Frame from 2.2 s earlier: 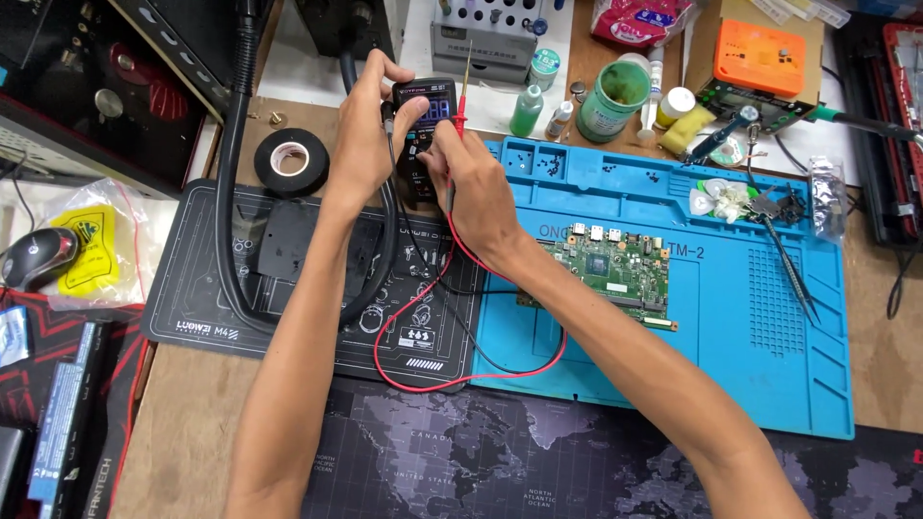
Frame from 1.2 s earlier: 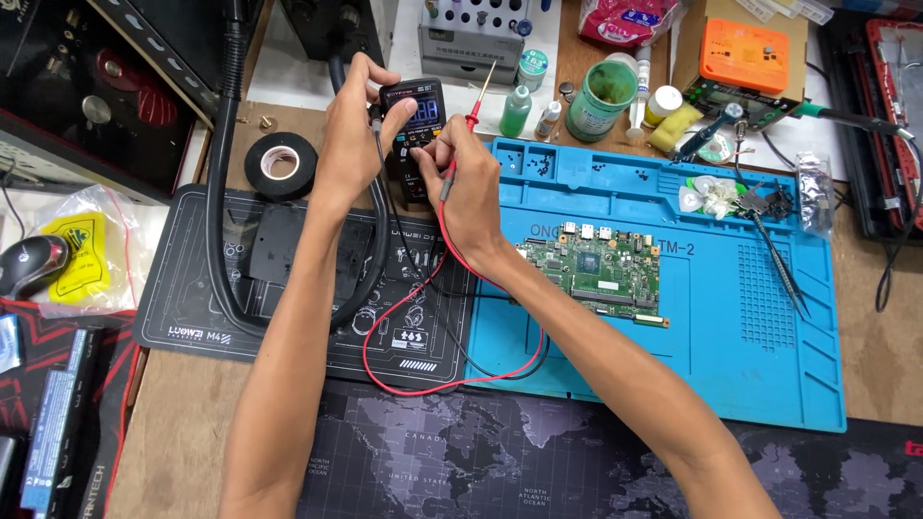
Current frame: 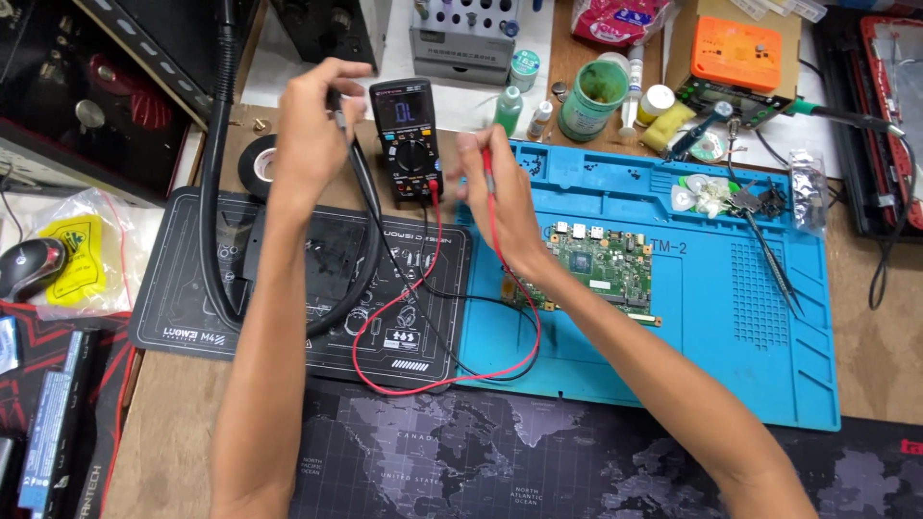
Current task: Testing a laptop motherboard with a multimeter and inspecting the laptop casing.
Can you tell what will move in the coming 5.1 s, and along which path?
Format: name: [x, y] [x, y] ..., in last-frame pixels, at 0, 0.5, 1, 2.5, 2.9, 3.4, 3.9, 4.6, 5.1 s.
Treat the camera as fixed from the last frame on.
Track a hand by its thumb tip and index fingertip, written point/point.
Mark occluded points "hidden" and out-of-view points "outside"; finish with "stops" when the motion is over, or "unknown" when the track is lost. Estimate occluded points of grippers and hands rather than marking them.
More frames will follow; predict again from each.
red test probe with lead: [486, 156] [688, 242] [673, 278] [699, 263] [694, 266] [688, 272] [687, 272] [741, 249] [759, 256]
black test probe with lead: [336, 107] [497, 144] [550, 235] [588, 262] [592, 263] [591, 265] [586, 262] [583, 258] [583, 289]
left hand: [355, 100]/[373, 70] [541, 146]/[552, 157] [578, 235]/[594, 217] [608, 259]/[628, 254] [612, 261]/[631, 258] [615, 261]/[633, 261] [607, 257]/[625, 255] [605, 245]/[627, 232] [610, 276]/[629, 257]
right hand: [464, 142]/[461, 163] [669, 230]/[670, 204] [641, 260]/[631, 245] [678, 251]/[657, 258] [669, 252]/[651, 258] [663, 258]/[647, 265] [661, 259]/[646, 265] [730, 234]/[696, 230] [757, 241]/[718, 233]

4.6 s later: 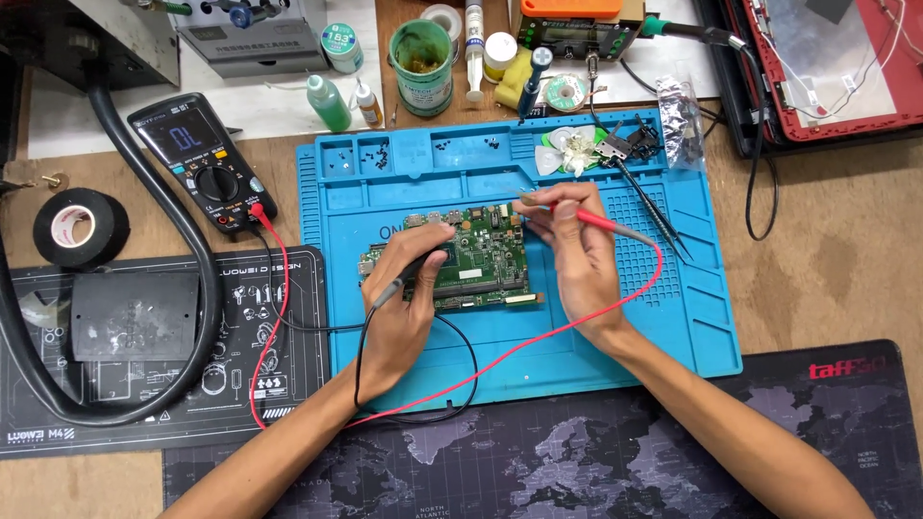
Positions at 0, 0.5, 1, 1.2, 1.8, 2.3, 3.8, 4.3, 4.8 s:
red test probe with lead: [588, 218] [601, 225] [560, 257] [554, 256] [554, 259] [568, 255] [553, 259] [556, 259] [462, 258]
black test probe with lead: [411, 270] [414, 306] [430, 269] [432, 267] [435, 266] [439, 273] [443, 271] [361, 250] [290, 289]
left hand: [433, 250]/[456, 229] [443, 284]/[461, 257] [453, 261]/[470, 249] [452, 261]/[471, 249] [453, 259]/[474, 249] [464, 266]/[481, 253] [465, 264]/[486, 252] [399, 241]/[413, 225] [318, 282]/[332, 273]
right hand: [573, 204]/[543, 204] [593, 210]/[561, 205] [529, 248]/[517, 250] [527, 244]/[517, 248] [528, 243]/[517, 251] [541, 241]/[528, 251] [529, 246]/[518, 250] [527, 248]/[521, 253] [430, 265]/[420, 262]

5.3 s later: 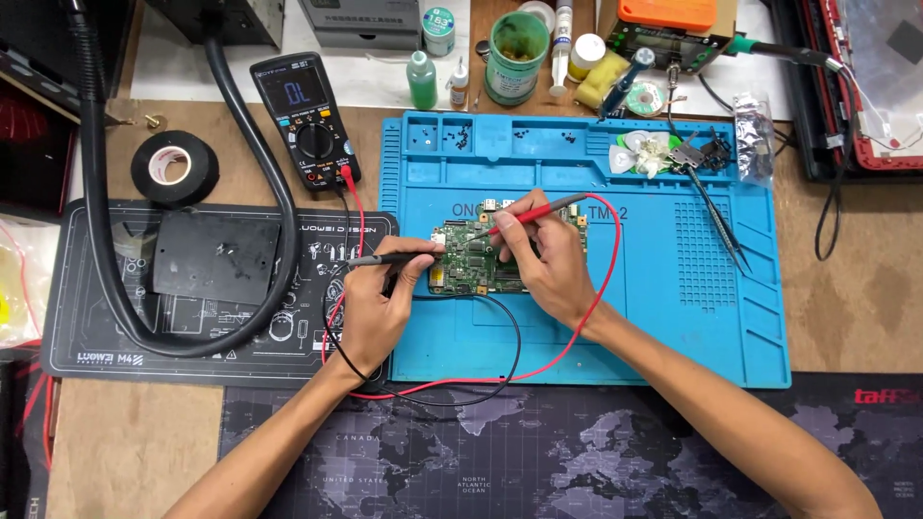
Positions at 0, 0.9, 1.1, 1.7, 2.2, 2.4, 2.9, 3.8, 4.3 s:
red test probe with lead: [532, 213] [514, 195] [537, 199] [557, 188] [553, 185] [550, 184] [529, 175] [534, 106] [608, 225]
black test probe with lead: [395, 258] [400, 260] [390, 252] [423, 229] [426, 230] [425, 231] [420, 225] [522, 98] hidden
left hand: [426, 255]/[436, 252] [426, 254]/[441, 251] [419, 247]/[433, 245] [450, 229]/[460, 227] [451, 229]/[463, 228] [451, 230]/[463, 229] [445, 226]/[458, 223] [245, 298]/[343, 366] [314, 262]/[357, 260]
right hand: [505, 217]/[497, 224] [485, 202]/[484, 218] [506, 203]/[501, 214] [527, 193]/[520, 198] [521, 192]/[514, 202] [519, 189]/[514, 200] [506, 173]/[502, 196] [527, 121]/[527, 112] [613, 235]/[618, 251]

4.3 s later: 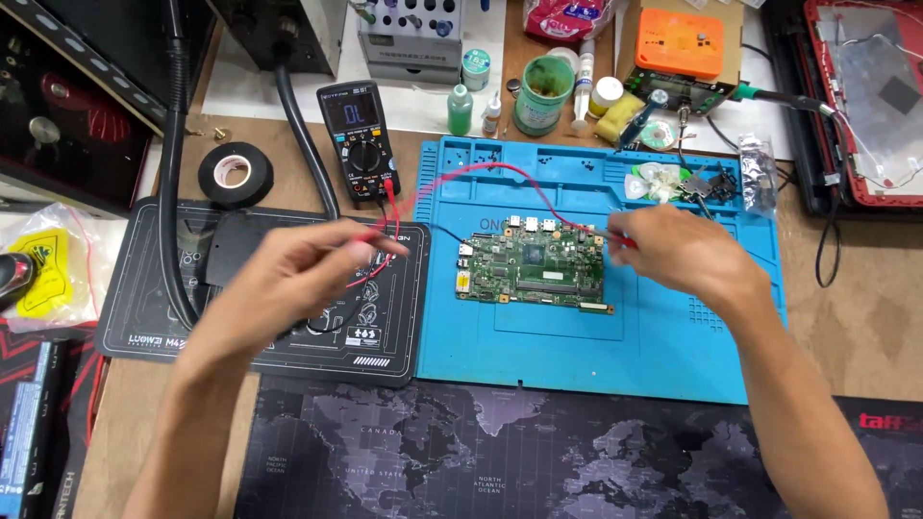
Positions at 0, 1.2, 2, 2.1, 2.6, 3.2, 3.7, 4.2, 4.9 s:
red test probe with lead: [623, 241] [661, 251] [661, 251] [661, 251] [621, 250] [541, 188] [459, 125] [403, 90] [425, 111]
left hand: [367, 252]/[401, 255] [419, 227]/[419, 239] [281, 107]/[298, 91] [296, 111]/[302, 91] [317, 152]/[327, 139] [313, 155]/[330, 137] [332, 163]/[342, 145] [264, 95]/[315, 126] [338, 126]/[331, 118]
right hand: [628, 250]/[632, 264] [467, 200]/[461, 204] [416, 84]/[412, 65] [407, 79]/[411, 75] [540, 192]/[533, 195] [630, 169]/[643, 180] [352, 167]/[371, 200] [334, 85]/[314, 82] [359, 69]/[360, 80]

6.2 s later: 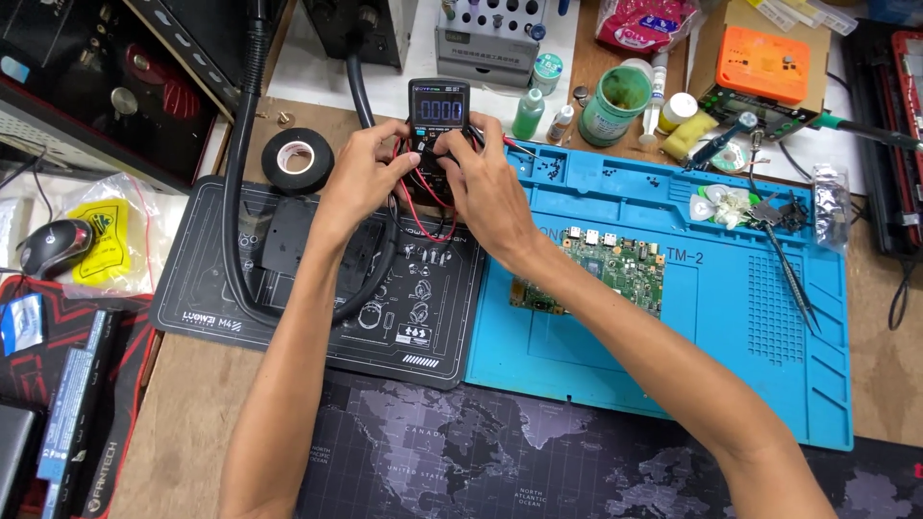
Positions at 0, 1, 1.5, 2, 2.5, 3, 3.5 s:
black tweezers: [792, 278] [792, 278] [792, 278] [792, 278] [774, 253] [812, 254] [886, 211]
left hand: [416, 158]/[418, 136] [527, 196]/[526, 172] [581, 246]/[581, 237] [581, 246]/[580, 239] [621, 182]/[599, 158] [625, 140]/[584, 92] [638, 136]/[618, 96]
right hand: [443, 162]/[436, 152] [711, 225]/[697, 217] [664, 259]/[659, 248] [662, 257]/[658, 251] [778, 269]/[789, 253] [796, 258]/[800, 242] [878, 207]/[879, 205]

